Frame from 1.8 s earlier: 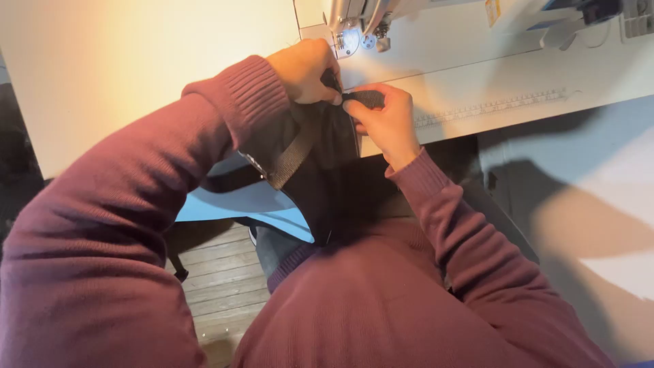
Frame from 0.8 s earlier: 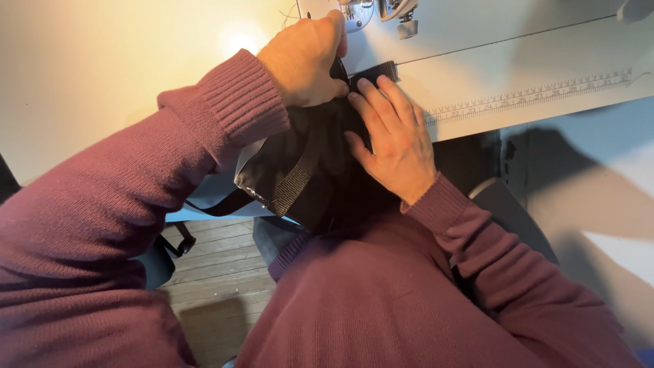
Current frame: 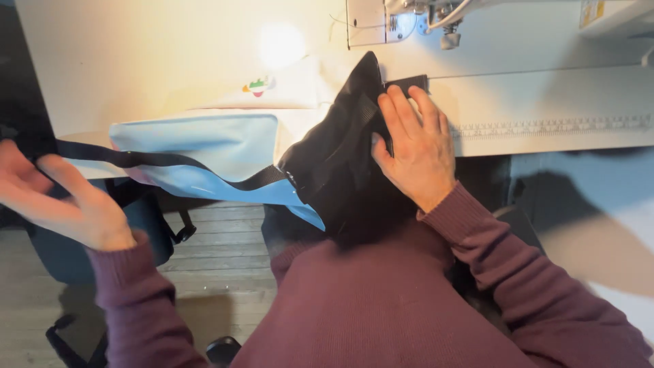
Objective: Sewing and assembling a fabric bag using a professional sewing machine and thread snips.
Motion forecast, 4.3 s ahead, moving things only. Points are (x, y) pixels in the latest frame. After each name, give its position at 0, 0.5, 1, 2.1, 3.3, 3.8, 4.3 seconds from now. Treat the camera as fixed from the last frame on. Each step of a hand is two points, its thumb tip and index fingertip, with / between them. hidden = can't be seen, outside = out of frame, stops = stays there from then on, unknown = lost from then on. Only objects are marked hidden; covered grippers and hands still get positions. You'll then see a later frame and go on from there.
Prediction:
light blue, black and white fabric bag: (276, 158) (271, 174) (244, 169) (271, 181) (292, 168) (291, 177) (248, 133)
short black webbing strap piece: (407, 84) (408, 84) (418, 83) (418, 75) (425, 63) (423, 73) (422, 98)
left hand: (66, 167)/(22, 158) (163, 204)/(157, 196) (55, 180)/outside (378, 81)/(372, 58) (378, 70)/(366, 59) (374, 75)/(375, 69) (382, 99)/(380, 89)
right hand: (379, 139)/(382, 98) (381, 135)/(389, 96) (379, 131)/(397, 92) (381, 129)/(396, 87) (385, 123)/(401, 78) (386, 127)/(403, 87) (405, 108)/(409, 87)

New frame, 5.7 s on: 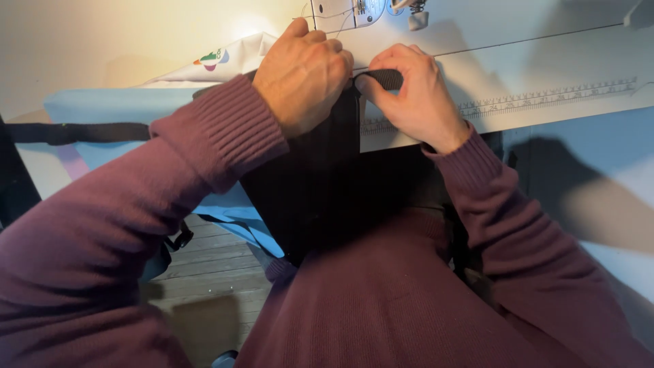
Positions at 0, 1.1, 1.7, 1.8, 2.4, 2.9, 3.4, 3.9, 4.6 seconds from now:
light blue, black and white fabric bag: (255, 179) (260, 157) (252, 180) (269, 202) (224, 121) (230, 122) (225, 128) (265, 163) (261, 161)
short black webbing strap piece: (381, 78) (369, 25) (377, 79) (385, 93) (386, 140) (381, 143) (386, 138) (391, 76) (387, 66)
left hand: (338, 80)/(329, 78) (338, 30)/(335, 15) (344, 77)/(341, 60) (348, 102)/(349, 86) (343, 120)/(336, 100) (332, 131)/(340, 105) (335, 133)/(342, 109) (347, 90)/(346, 70) (345, 84)/(345, 63)
right hand: (362, 85)/(370, 76) (351, 130)/(345, 80) (359, 88)/(376, 43) (356, 110)/(364, 77) (367, 142)/(365, 119) (362, 146)/(361, 118) (366, 139)/(363, 116) (370, 89)/(365, 87) (364, 78)/(362, 78)

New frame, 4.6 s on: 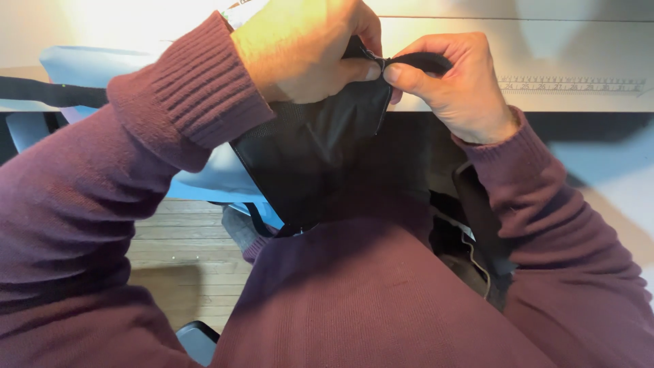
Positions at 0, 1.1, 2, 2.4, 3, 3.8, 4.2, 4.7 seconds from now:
light blue, black and white fabric bag: (261, 153) (163, 163) (217, 124) (218, 117) (224, 136) (227, 165) (227, 154) (231, 137)
short black webbing strap piece: (419, 62) (374, 12) outside outside (383, 4) (383, 7) (372, 1) outside
left hand: (368, 77)/(371, 52) (163, 71)/(193, 58) outside outside outside (326, 55)/outside (333, 72)/outside (339, 52)/outside
right hand: (390, 74)/(387, 72) (264, 109)/(256, 103) (359, 54)/(361, 5) (357, 47)/outside (356, 59)/(356, 11) (357, 70)/(348, 16) (350, 63)/(351, 11) (355, 44)/outside

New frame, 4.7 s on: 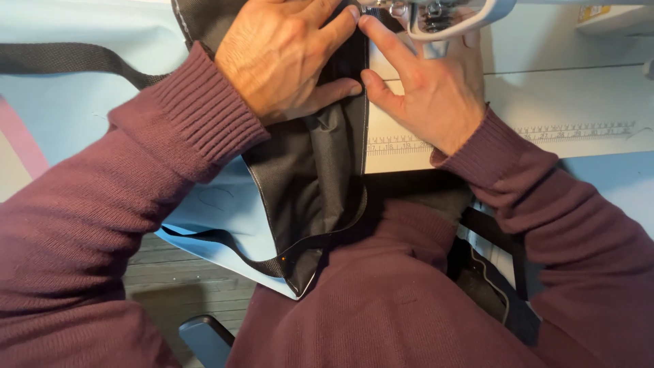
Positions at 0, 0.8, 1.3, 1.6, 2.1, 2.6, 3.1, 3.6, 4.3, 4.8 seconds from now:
light blue, black and white fabric bag: (240, 169) (236, 163) (235, 160) (236, 165) (215, 173) (217, 172) (222, 169) (214, 177) (212, 174) (218, 166)
short black webbing strap piece: (390, 20) (386, 18) (390, 18) (389, 23) (385, 30) (383, 35) (384, 36) (381, 37) stops
left hand: (349, 87)/(338, 14) (349, 85)/(340, 10) (354, 87)/(342, 8) (351, 92)/(343, 6) (351, 106)/(347, 10) (350, 104)/(346, 10) (350, 103)/(347, 10) (349, 102)/(345, 4) (346, 107)/outside (345, 94)/outside
right hand: (364, 79)/(363, 20) (364, 74)/(366, 14) (376, 82)/(380, 26) (376, 89)/(380, 27) (370, 99)/(373, 34) (368, 102)/(373, 34) (369, 100)/(377, 32) (571, 115)/(592, 98) (591, 142)/outside (623, 145)/(627, 122)

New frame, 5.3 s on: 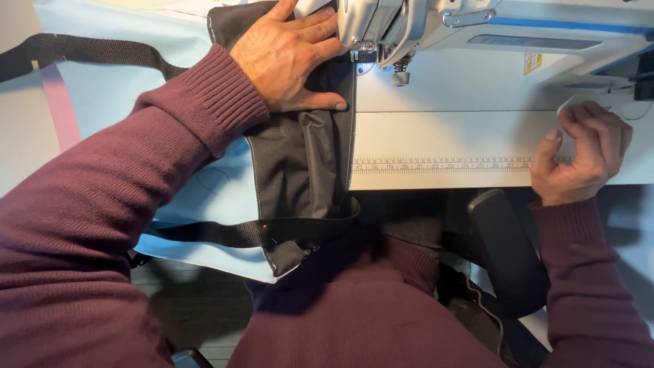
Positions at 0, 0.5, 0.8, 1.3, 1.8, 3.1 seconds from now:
right hand: (555, 133)/(562, 123) (562, 135)/(564, 118) (546, 131)/(585, 101) (556, 136)/(581, 111) (566, 140)/(565, 123) (555, 136)/(591, 105)

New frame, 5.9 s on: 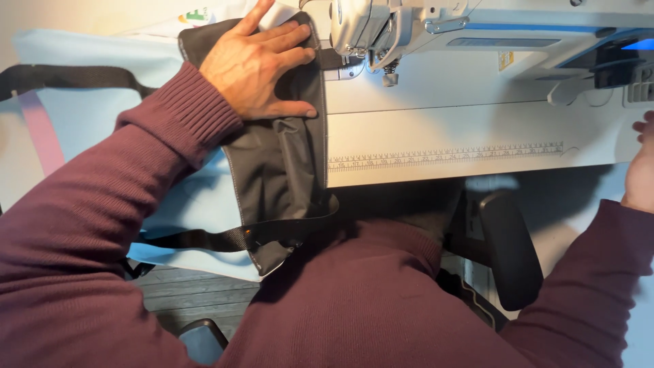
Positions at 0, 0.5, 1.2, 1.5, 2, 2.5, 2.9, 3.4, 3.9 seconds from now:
light blue, black and white fabric bag: (215, 158) (257, 164) (217, 161) (217, 167) (203, 152) (227, 142) (263, 164) (404, 57) (157, 152)
short black webbing strap piece: (335, 59) (325, 65) (346, 53) (346, 50) (337, 64) (337, 64) hidden hidden hidden
left hand: (310, 113)/(305, 47) (296, 117)/(290, 61) (275, 43)/(276, 14) (270, 32)/(276, 14) (72, 105)/(26, 75) (160, 219)/(193, 205) (74, 202)/(76, 194) (263, 193)/(250, 191) (233, 211)/(244, 191)
right hand: (653, 127)/(644, 121) outside (479, 119)/(480, 118) (376, 131)/(377, 119) (321, 155)/(319, 129) (296, 255)/(278, 174) (309, 139)/(304, 106) (493, 11)/outside (303, 111)/(288, 93)

